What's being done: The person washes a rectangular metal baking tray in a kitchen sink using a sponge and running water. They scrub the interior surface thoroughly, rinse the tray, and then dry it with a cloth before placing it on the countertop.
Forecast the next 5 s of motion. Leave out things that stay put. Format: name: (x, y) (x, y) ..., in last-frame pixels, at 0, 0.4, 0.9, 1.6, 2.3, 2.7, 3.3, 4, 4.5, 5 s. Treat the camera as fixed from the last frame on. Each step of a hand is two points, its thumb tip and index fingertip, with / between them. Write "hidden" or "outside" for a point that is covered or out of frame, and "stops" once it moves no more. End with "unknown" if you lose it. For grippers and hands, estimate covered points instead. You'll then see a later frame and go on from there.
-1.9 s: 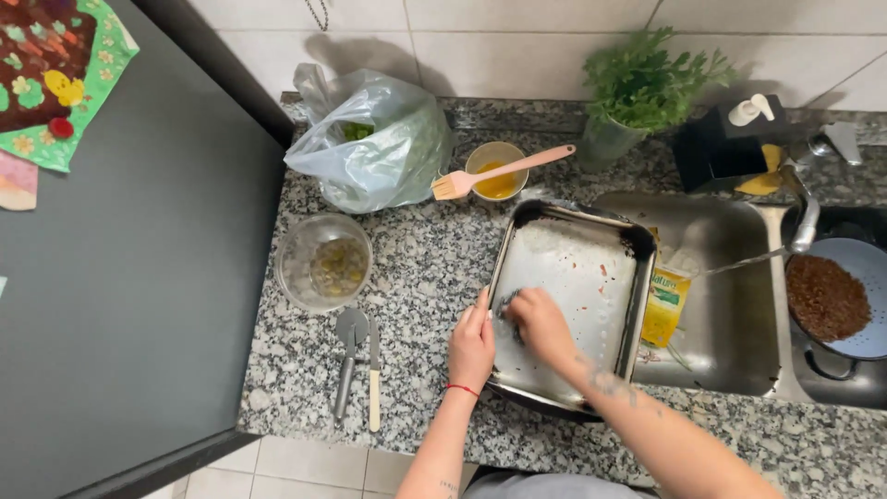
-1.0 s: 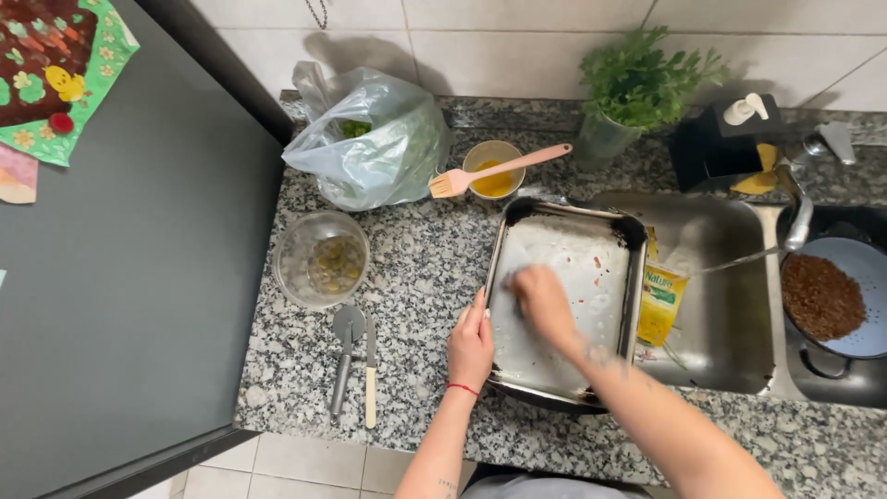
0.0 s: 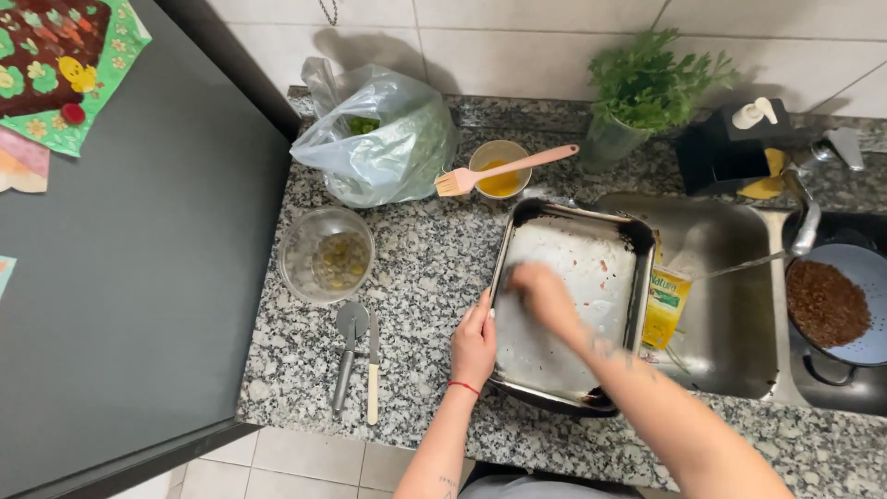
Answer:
rectangular metal baking tray: (571, 305) (570, 302) (573, 304) (572, 321) (585, 312) (586, 308) (588, 314) (589, 310) (591, 317) (598, 322)
steel wool scrubber: (514, 281) (505, 349) (511, 343) (538, 280) (511, 311) (515, 254) (504, 300) (504, 297) (511, 278) (527, 253)
left hand: (488, 317)/(490, 290) (490, 317)/(491, 291) (494, 316)/(492, 291) (483, 283)/(475, 259) (486, 282)/(484, 257) (487, 279)/(485, 253) (489, 282)/(487, 257) (491, 280)/(488, 256) (492, 284)/(491, 258) (497, 284)/(497, 260)
right hand: (515, 284)/(505, 290) (509, 356)/(499, 356) (517, 348)/(509, 350) (532, 299)/(528, 281) (509, 320)/(506, 322) (514, 258)/(517, 257) (504, 310)/(502, 311) (509, 304)/(507, 305) (514, 276)/(506, 276) (528, 249)/(525, 253)

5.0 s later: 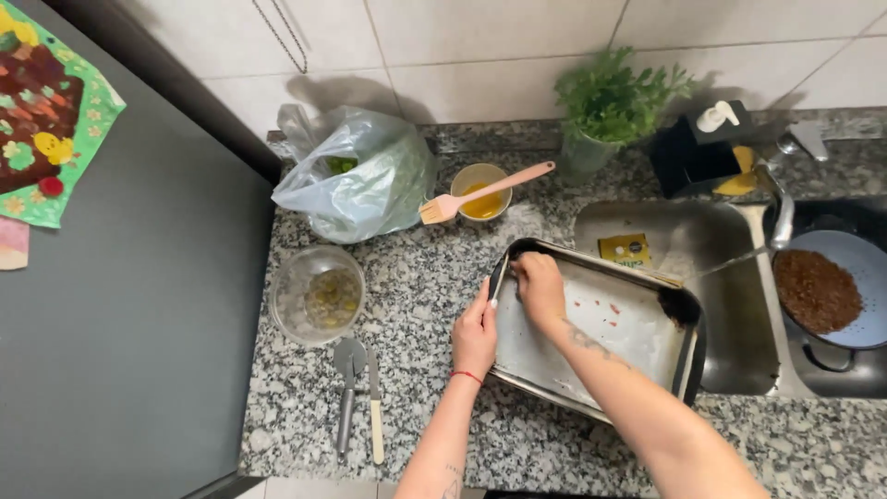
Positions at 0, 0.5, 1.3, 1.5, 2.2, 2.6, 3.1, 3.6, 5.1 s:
rectangular metal baking tray: (595, 333) (596, 324) (594, 325) (597, 332) (602, 326) (599, 327) (597, 330) (596, 330) (589, 309)
steel wool scrubber: (517, 270) (512, 295) (510, 298) (524, 272) (516, 299) (513, 352) (544, 360) (515, 285) (519, 301)
left hand: (491, 305)/(488, 281) (491, 303)/(487, 279) (491, 304)/(486, 279) (495, 307)/(491, 281) (495, 307)/(492, 281) (496, 305)/(493, 280) (492, 303)/(489, 279) (492, 304)/(490, 281) (496, 311)/(502, 296)
right hand: (518, 267)/(516, 271) (509, 297)/(504, 301) (509, 303)/(506, 305) (522, 266)/(523, 264) (511, 309)/(508, 310) (516, 360)/(513, 361) (543, 373)/(552, 376) (513, 286)/(514, 289) (520, 302)/(517, 302)

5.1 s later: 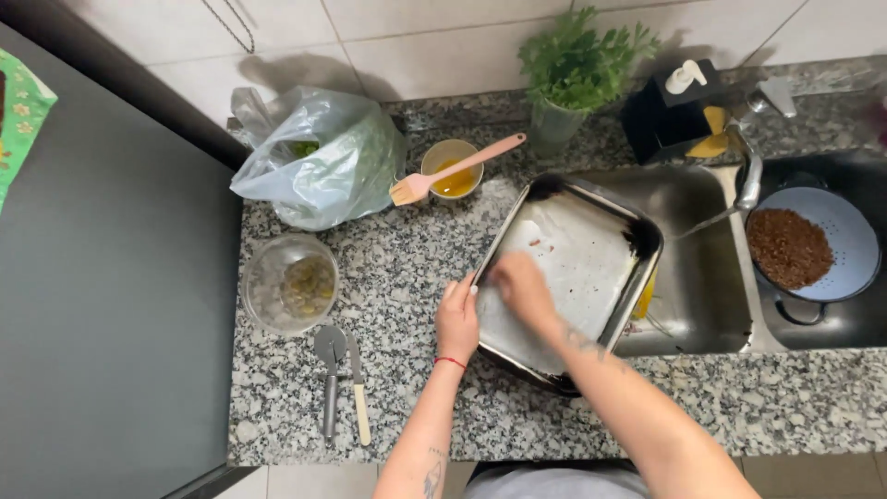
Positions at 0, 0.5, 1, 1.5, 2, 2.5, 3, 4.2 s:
steel wool scrubber: (498, 277) (519, 251) (496, 306) (497, 308) (536, 343) (519, 340) (507, 290) (502, 317)
right hand: (499, 278)/(495, 278) (516, 254)/(518, 253) (488, 318)/(488, 317) (490, 319)/(490, 317) (536, 355)/(539, 354) (514, 347)/(519, 349) (503, 294)/(505, 290) (497, 327)/(501, 324)

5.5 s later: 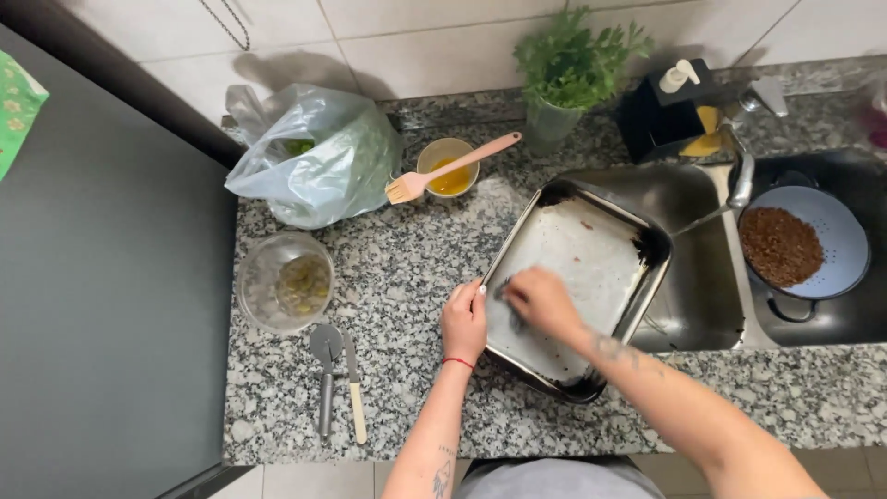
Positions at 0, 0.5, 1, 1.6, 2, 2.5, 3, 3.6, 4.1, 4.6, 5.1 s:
steel wool scrubber: (511, 302) (495, 295) (511, 275) (556, 216) (496, 318) (513, 241) (486, 312) (500, 249) (497, 274) (498, 301) (499, 252)
left hand: (479, 288)/(484, 282) (478, 290)/(483, 280) (480, 291)/(484, 280) (484, 291)/(490, 282) (482, 289)/(487, 280) (523, 356)/(517, 345) (476, 250)/(467, 219) (481, 260)/(474, 239) (482, 263)/(475, 240) stops
right hand: (507, 298)/(510, 296) (497, 307)/(497, 306) (516, 284)/(502, 277) (553, 221)/(554, 217) (490, 326)/(483, 326) (514, 241)/(506, 243) (489, 315)/(484, 319) (499, 258)/(499, 253) (495, 283)/(490, 282) (501, 311)/(491, 308) (503, 255)/(498, 253)

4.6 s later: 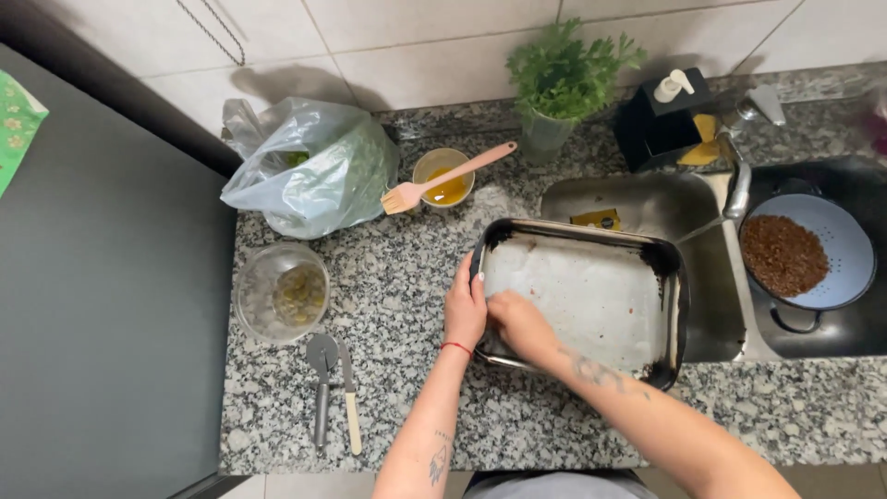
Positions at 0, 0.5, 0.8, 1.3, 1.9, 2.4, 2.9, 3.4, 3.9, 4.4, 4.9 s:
rectangular metal baking tray: (578, 301) (577, 303) (577, 292) (577, 298) (575, 299) (577, 297) (578, 297) (579, 302) (564, 271) (571, 272) (580, 276)
steel wool scrubber: (495, 312) (496, 262) (495, 319) (494, 326) (551, 340) (502, 253) (521, 299) (510, 316) (488, 309) (494, 304) (503, 294)
left hand: (478, 275)/(470, 252) (479, 278)/(472, 255) (482, 276)/(470, 247) (483, 277)/(472, 246) (481, 277)/(470, 248) (478, 279)/(468, 251) (483, 278)/(470, 248) (483, 279)/(472, 250) (476, 269)/(477, 242) (485, 274)/(492, 243) (491, 277)/(500, 247)
right hand: (498, 322)/(489, 319) (500, 265)/(495, 263) (496, 334)/(492, 334) (489, 334)/(491, 336) (548, 351)/(556, 352) (504, 255)/(501, 258) (523, 307)/(522, 309) (513, 323)/(511, 322) (499, 318)/(481, 312) (491, 314)/(488, 312) (494, 304)/(494, 301)

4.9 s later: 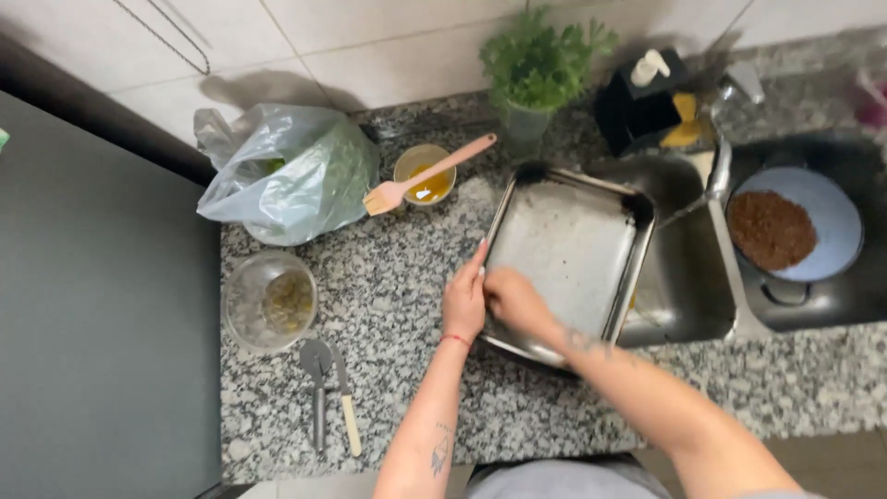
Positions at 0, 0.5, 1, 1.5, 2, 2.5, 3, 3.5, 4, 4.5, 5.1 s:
rectangular metal baking tray: (565, 268) (564, 272) (563, 268) (564, 271) (565, 271) (568, 273) (568, 273) (568, 275) (570, 270) (587, 281) (645, 295)
steel wool scrubber: (492, 290) (505, 257) (549, 257) (580, 239) (563, 230) (545, 259) (569, 217) (587, 246) (548, 266) (683, 224) hidden
left hand: (477, 274)/(484, 244) (479, 279)/(486, 247) (484, 280)/(487, 248) (488, 281)/(488, 247) (489, 286)/(488, 250) (487, 285)/(490, 249) (490, 286)/(493, 250) (491, 286)/(494, 251) (490, 281)/(492, 247) (514, 292)/(513, 257) (579, 306)/(565, 275)
right hand: (483, 301)/(482, 298) (505, 260)/(505, 256) (556, 264)/(550, 267) (587, 244)/(585, 243) (570, 224)/(561, 227) (550, 258)/(546, 259) (571, 216)/(571, 215) (595, 249)/(587, 251) (554, 268)/(541, 269) (689, 222)/(683, 210) (691, 198)/(672, 199)

